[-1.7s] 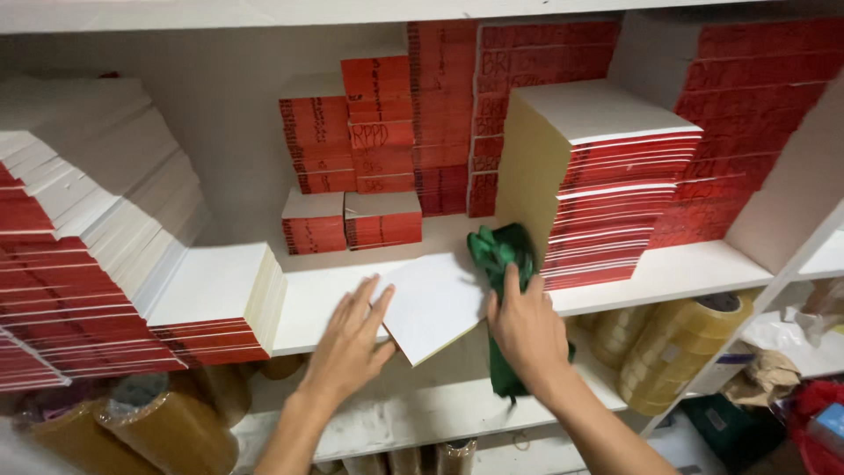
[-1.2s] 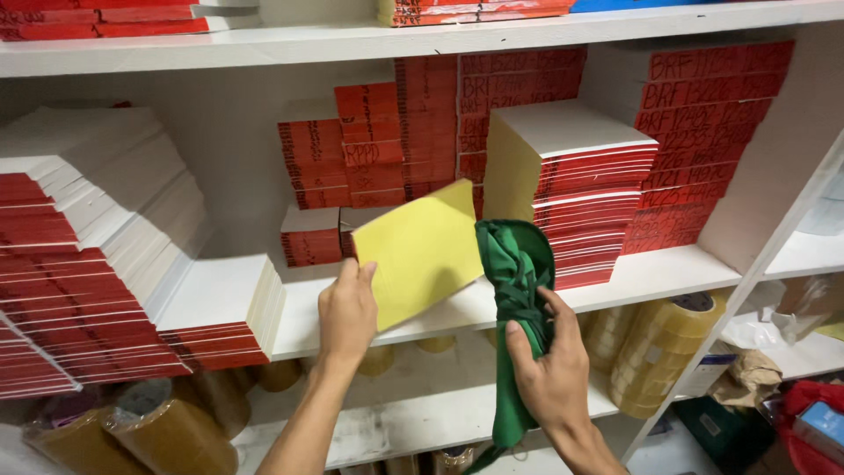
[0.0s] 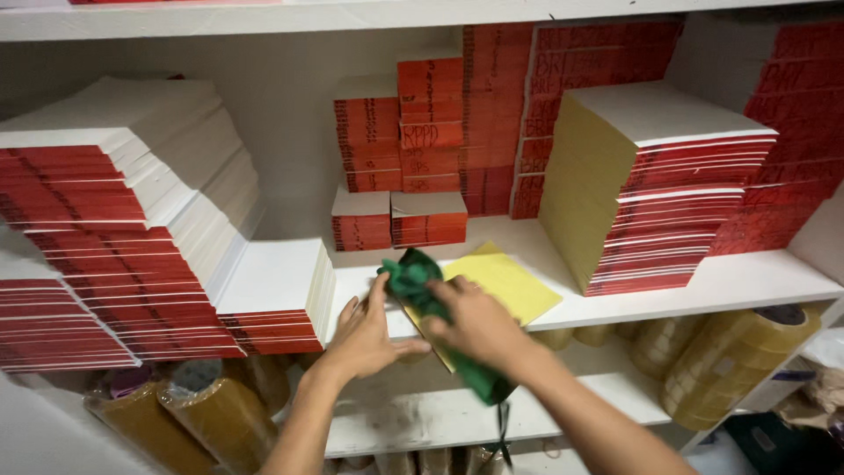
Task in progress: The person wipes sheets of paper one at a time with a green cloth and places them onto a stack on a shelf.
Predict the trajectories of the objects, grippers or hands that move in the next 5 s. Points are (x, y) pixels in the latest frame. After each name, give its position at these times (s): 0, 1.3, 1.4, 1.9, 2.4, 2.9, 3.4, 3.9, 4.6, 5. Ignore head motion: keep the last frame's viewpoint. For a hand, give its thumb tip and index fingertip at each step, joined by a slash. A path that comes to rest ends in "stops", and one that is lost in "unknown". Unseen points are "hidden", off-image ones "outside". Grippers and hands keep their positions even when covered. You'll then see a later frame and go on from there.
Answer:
green cloth: (425, 293) (429, 296) (471, 264) (426, 297) (457, 277) (506, 247) (487, 249) (538, 261) (789, 317) (769, 264)
white and yellow paper pad with red spine: (485, 293) (486, 293) (461, 314) (483, 292) (461, 308) (460, 311) (455, 314) (466, 305) (499, 198) (615, 89)
left hand: (430, 350)/(385, 277) (435, 347)/(389, 285) (435, 346)/(393, 283) (434, 343)/(386, 281) (434, 350)/(393, 287) (435, 351)/(392, 283) (436, 349)/(393, 285) (420, 319)/(431, 358) (499, 250)/(501, 242) (587, 151)/(601, 123)
right hand: (434, 324)/(430, 285) (435, 325)/(438, 291) (471, 286)/(480, 269) (424, 331)/(429, 292) (455, 311)/(466, 279) (497, 268)/(513, 254) (480, 266)/(495, 264) (526, 282)/(547, 258) (791, 322)/(808, 299) (752, 276)/(767, 271)

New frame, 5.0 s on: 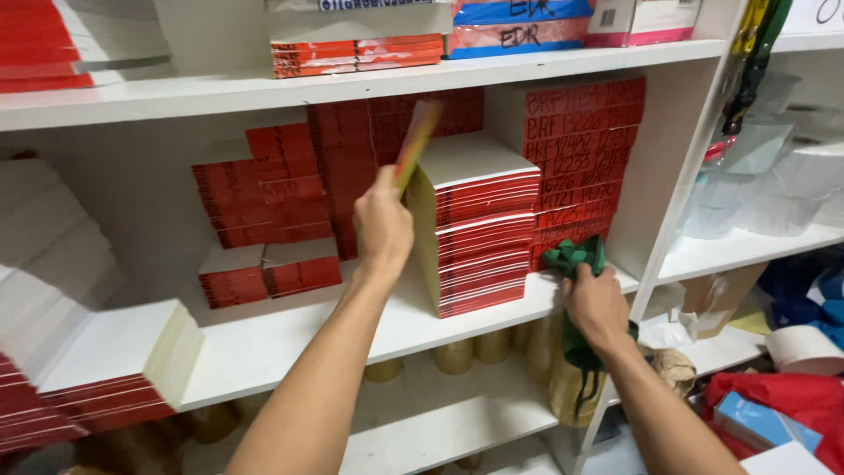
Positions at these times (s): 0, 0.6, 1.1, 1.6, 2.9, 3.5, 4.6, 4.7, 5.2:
green cloth: (578, 270) (574, 265) (575, 261) (576, 261) outside outside (368, 315) (367, 307) (295, 350)
white and yellow paper pad with red spine: (417, 142) (473, 155) (476, 151) (471, 162) stops
white paper pad with red spine: hidden hidden hidden hidden outside (667, 454) (342, 357) (336, 358) (343, 338)
left hand: (390, 195)/(400, 171) (459, 192)/(475, 175) (474, 182)/(467, 165) (524, 241)/(503, 179) outside (645, 413)/(652, 398) (310, 331)/(303, 317) (293, 346)/(288, 323) (300, 404)/(257, 320)
right hand: (566, 282)/(579, 277) (559, 287)/(580, 269) (570, 281)/(579, 266) (565, 284)/(581, 268) outside outside (365, 339)/(376, 302) (369, 330)/(382, 308) (305, 379)/(307, 341)

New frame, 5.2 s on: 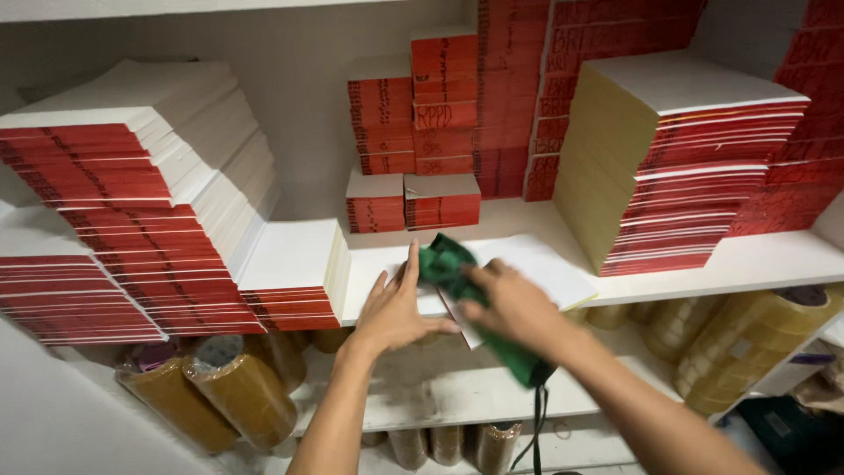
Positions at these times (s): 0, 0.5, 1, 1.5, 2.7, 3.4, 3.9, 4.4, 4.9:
green cloth: (455, 280) (452, 284) (480, 256) (540, 230) (536, 224) (542, 232) (528, 233) (583, 266) (641, 265)
white paper pad with red spine: (508, 274) (514, 272) (502, 279) (492, 284) (493, 286) (489, 284) (487, 285) (504, 280) (518, 237)
left hand: (464, 334)/(415, 244) (462, 331)/(416, 246) (475, 323)/(424, 248) (452, 280)/(430, 253) (451, 283)/(435, 267) (437, 300)/(431, 273) (444, 299)/(433, 271) (457, 333)/(478, 295) (471, 248)/(467, 230)
right hand: (468, 310)/(465, 272) (457, 325)/(452, 282) (488, 295)/(493, 272) (537, 259)/(553, 236) (541, 254)/(545, 227) (538, 265)/(551, 238) (528, 263)/(539, 237) (577, 295)/(593, 262) (642, 282)/(663, 243)

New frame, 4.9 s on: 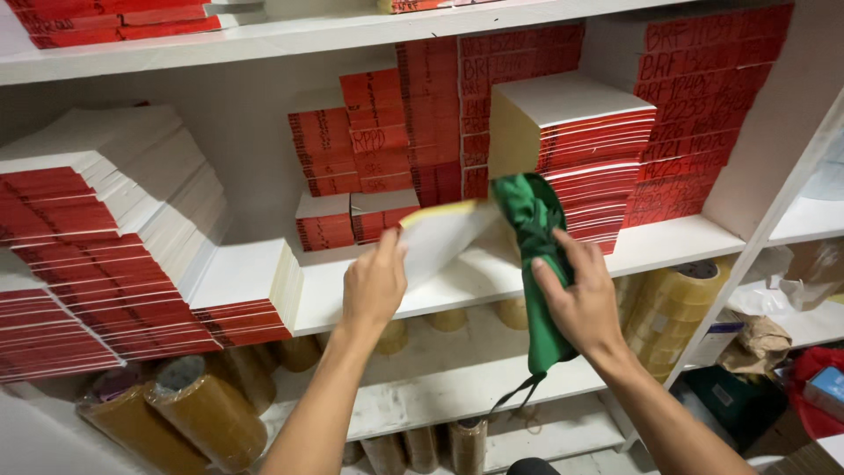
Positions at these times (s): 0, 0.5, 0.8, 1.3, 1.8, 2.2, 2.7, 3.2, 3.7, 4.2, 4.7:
green cloth: (538, 251) (471, 264) (458, 240) (389, 269) (412, 252) (463, 226) (387, 270) (435, 255) (463, 233) (392, 257) (436, 270)
white paper pad with red spine: (442, 237) (429, 284) (423, 288) (446, 269) (433, 288) (430, 292) (447, 273) (427, 295) (430, 294) (443, 275) (426, 293)
left hand: (401, 250)/(399, 235) (392, 280)/(381, 276) (388, 288)/(362, 262) (384, 308)/(363, 272) (382, 305)/(370, 286) (382, 305)/(370, 289) (384, 305)/(369, 292) (369, 296)/(369, 293) (367, 290)/(369, 293) (361, 294)/(366, 290) (376, 291)/(371, 292)
right hand: (539, 265)/(554, 231) (467, 272)/(475, 243) (459, 261)/(466, 240) (398, 305)/(398, 271) (419, 287)/(422, 262) (462, 251)/(471, 232) (402, 302)/(397, 275) (441, 288)/(437, 270) (464, 259)/(467, 238) (401, 290)/(400, 266) (450, 311)/(445, 285)

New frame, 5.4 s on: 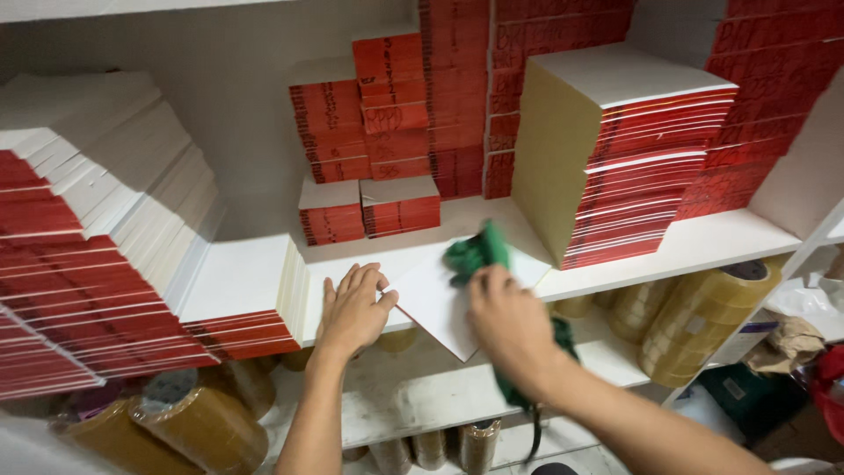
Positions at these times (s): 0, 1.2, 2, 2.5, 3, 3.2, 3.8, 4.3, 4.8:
green cloth: (480, 259) (478, 231) (402, 268) (508, 226) (540, 262) (565, 281) (759, 242) (729, 222) (729, 216)
white paper pad with red spine: (448, 293) (447, 297) (470, 274) (456, 290) (457, 288) (459, 282) (449, 108) (613, 66) (633, 67)
left hand: (396, 293)/(389, 294) (398, 295)/(383, 308) (371, 265)/(381, 295) (334, 260)/(367, 265) (465, 327)/(467, 334) (469, 322)/(469, 316) (499, 154)/(477, 134) (591, 114)/(612, 88) (666, 103)/(632, 86)
right hand: (481, 307)/(487, 275) (477, 260)/(484, 242) (416, 302)/(409, 283) (510, 256)/(514, 239) (541, 294)/(548, 268) (573, 315)/(570, 280) (761, 232)/(770, 209) (717, 240)/(727, 222) (721, 238)/(727, 222)

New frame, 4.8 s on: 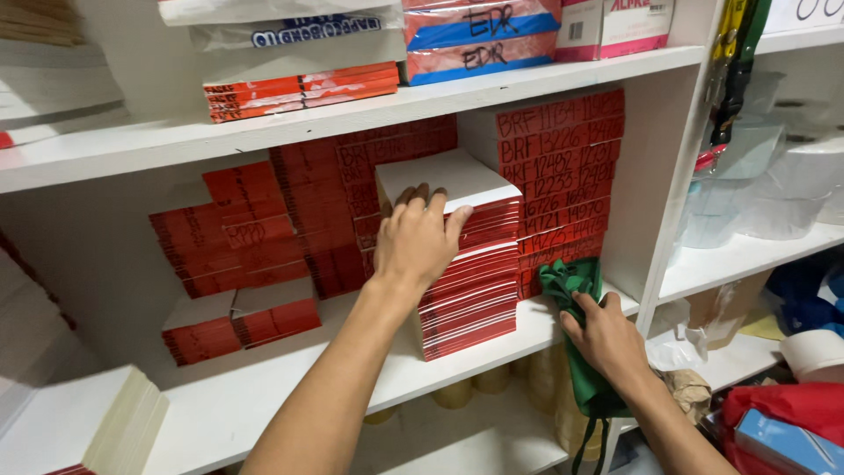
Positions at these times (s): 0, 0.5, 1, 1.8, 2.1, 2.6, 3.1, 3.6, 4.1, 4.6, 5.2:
green cloth: (572, 293) (574, 290) (572, 289) outside outside outside outside outside (378, 460) (334, 349) (344, 334)
white paper pad with red spine: outside outside outside outside outside outside outside outside (277, 433) (239, 445) (230, 440)
left hand: (463, 213)/(443, 198) (469, 214)/(448, 199) (509, 252)/(482, 189) (550, 313)/(567, 258) outside outside outside/(737, 459) (405, 386)/(423, 363) (274, 396)/(274, 380) (239, 419)/(233, 403) (241, 446)/(230, 396)
right hand: (566, 315)/(575, 298) (563, 315)/(574, 298) (560, 315)/(574, 296) outside/(772, 469) outside outside outside outside (382, 469)/(391, 411) (330, 381)/(344, 347) (343, 373)/(354, 338)

